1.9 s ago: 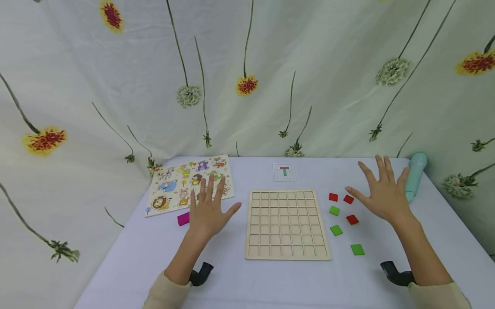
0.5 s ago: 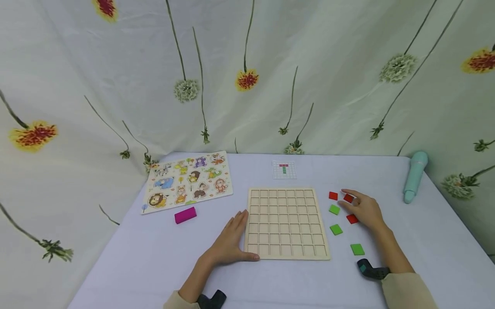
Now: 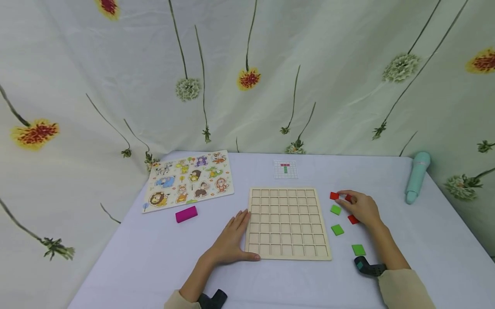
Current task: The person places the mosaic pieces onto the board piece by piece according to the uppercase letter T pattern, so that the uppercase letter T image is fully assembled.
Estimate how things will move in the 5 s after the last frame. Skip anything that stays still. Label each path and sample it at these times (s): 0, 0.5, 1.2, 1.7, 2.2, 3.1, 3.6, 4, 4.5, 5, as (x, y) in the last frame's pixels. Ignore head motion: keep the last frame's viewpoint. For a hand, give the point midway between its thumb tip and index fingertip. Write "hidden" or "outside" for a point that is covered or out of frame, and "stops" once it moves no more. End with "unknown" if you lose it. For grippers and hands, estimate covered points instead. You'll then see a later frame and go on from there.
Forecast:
red square mosaic tile: (334, 196) (335, 196) (301, 208) (279, 202) (275, 200) stops
right hand: (328, 197) (329, 197) (294, 209) (271, 202) (266, 199) (292, 196) (335, 194) (340, 194) stops

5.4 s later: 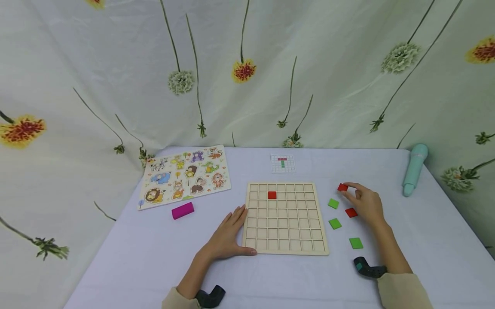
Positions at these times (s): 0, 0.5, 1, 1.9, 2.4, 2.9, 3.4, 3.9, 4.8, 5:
red square mosaic tile: (343, 187) (311, 192) (288, 194) (281, 194) stops
right hand: (333, 189) (301, 193) (277, 193) (271, 194) (271, 194) (283, 197) (322, 205) (343, 211) stops

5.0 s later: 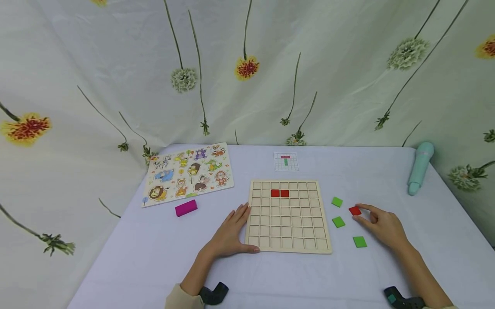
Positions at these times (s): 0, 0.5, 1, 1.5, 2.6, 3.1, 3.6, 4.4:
red square mosaic tile: (355, 210) (354, 211) (355, 210) (356, 209) (308, 202) (295, 194) stops
right hand: (346, 212) (345, 212) (347, 212) (347, 212) (300, 203) (286, 193) stops

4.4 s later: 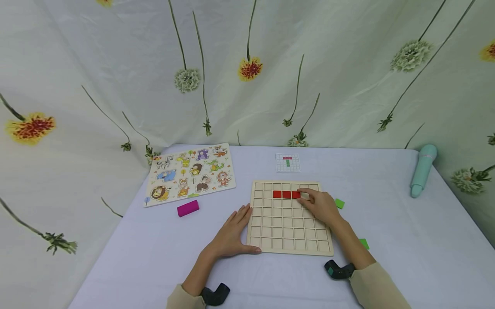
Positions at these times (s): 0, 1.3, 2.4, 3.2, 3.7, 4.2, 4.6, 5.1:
green square mosaic tile: (340, 203) (339, 203) (338, 202) (305, 200) (288, 200) stops
right hand: (287, 194) (331, 202) (330, 202) (296, 201) (280, 200) stops

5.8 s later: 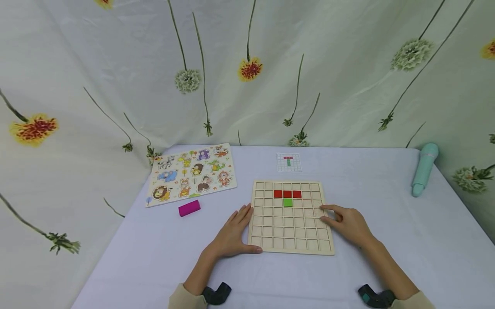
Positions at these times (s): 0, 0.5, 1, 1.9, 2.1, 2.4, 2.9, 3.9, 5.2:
green square mosaic tile: (342, 222) (341, 222) (341, 222) (342, 225) (342, 225) (342, 223) (330, 220) (289, 210) (288, 211)
right hand: (311, 213) (331, 220) (331, 221) (333, 225) (333, 225) (333, 224) (320, 221) (279, 211) (279, 212)

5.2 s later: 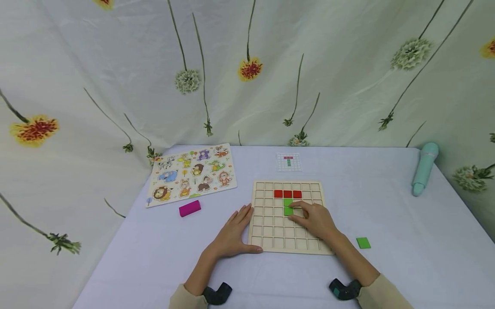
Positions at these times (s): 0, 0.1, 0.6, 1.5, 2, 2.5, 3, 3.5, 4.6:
green square mosaic tile: (364, 243) (364, 243) (364, 243) (364, 243) (363, 243) (364, 242) (360, 234) (334, 223) hidden
right hand: (279, 212) (281, 213) (311, 225) (352, 243) (352, 243) (353, 243) (349, 236) (324, 224) unknown

